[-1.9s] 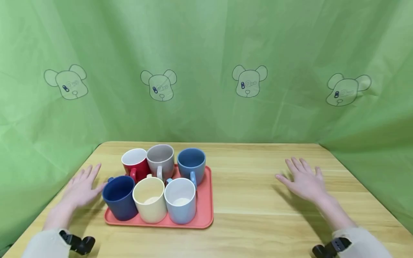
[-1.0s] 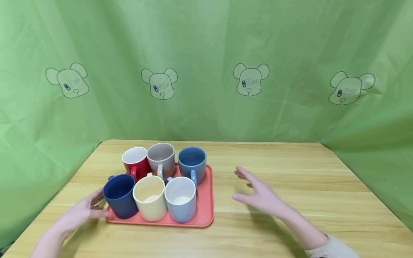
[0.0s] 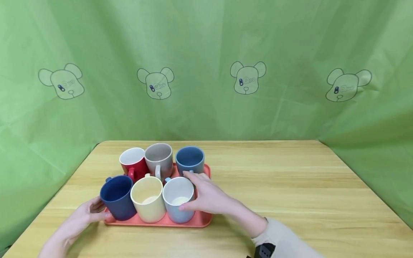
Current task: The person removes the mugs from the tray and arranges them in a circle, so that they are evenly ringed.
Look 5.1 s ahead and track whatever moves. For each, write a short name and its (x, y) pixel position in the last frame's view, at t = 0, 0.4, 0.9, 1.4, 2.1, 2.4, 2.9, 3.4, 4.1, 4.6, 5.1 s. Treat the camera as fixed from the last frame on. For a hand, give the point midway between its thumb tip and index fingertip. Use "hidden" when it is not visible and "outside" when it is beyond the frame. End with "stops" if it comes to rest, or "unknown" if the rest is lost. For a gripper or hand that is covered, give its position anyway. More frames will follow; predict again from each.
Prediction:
light blue mug with white interior: (179, 200) (178, 200) (177, 201) (195, 207) (255, 188) (269, 175) (273, 165) (275, 163) stops
right hand: (191, 188) (187, 191) (184, 194) (202, 196) (262, 178) (278, 166) (282, 156) (285, 152) (289, 146) (261, 146) (216, 160)

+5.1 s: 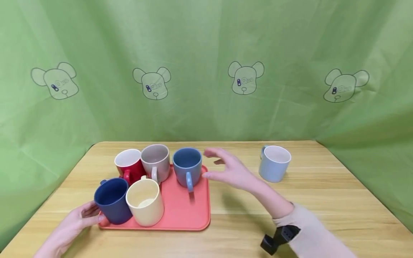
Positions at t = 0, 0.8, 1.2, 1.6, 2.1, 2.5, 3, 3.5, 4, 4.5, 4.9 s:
cream mug: (145, 202) (145, 202) (145, 203) (144, 202) (145, 203) (152, 208) (177, 213) (221, 206) (245, 186) (250, 180) (255, 178)
right hand: (213, 161) (157, 193) (151, 192) (151, 193) (153, 193) (160, 196) (184, 202) (229, 195) (253, 176) (259, 171) (268, 169)

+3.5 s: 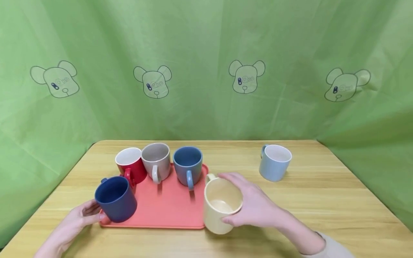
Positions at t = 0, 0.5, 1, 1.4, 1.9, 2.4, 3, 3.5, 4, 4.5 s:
cream mug: (222, 205) (246, 185) (250, 180) (256, 177) (257, 176) (256, 171) stops
right hand: (230, 194) (254, 175) (260, 170) (269, 168) (272, 169) (273, 166) (274, 160) (220, 157) (147, 178) (121, 191)

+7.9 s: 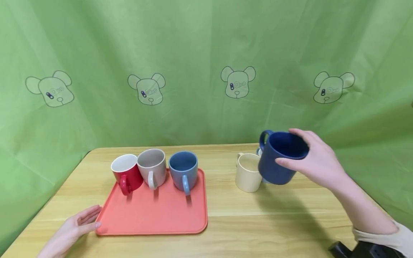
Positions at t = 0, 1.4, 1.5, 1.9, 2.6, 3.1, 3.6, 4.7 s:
navy blue mug: (283, 158) (303, 182) (302, 183) (297, 182) (290, 180) stops
right hand: (292, 144) (313, 168) (311, 168) (307, 169) (302, 168) (304, 164) (299, 154) (219, 166)

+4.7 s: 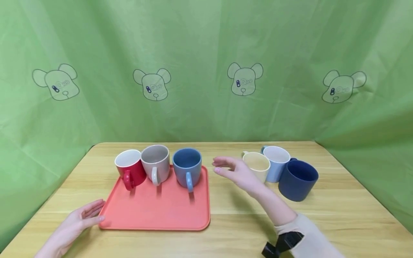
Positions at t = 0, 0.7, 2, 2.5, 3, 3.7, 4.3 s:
steel blue mug: (187, 168) (187, 168) (203, 170) (231, 175) (250, 188) (259, 193) (259, 191)
right hand: (224, 164) (200, 182) (222, 182) (247, 195) (263, 209) (269, 215) (271, 211)

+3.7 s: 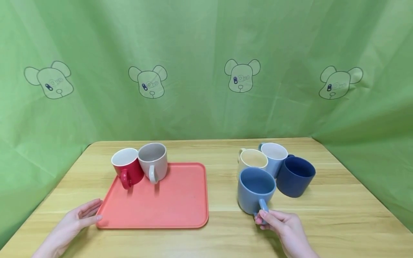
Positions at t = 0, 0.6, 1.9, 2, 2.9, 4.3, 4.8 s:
right hand: (266, 212) (269, 208) (221, 169) (210, 169) (166, 170) (165, 174) (170, 175)

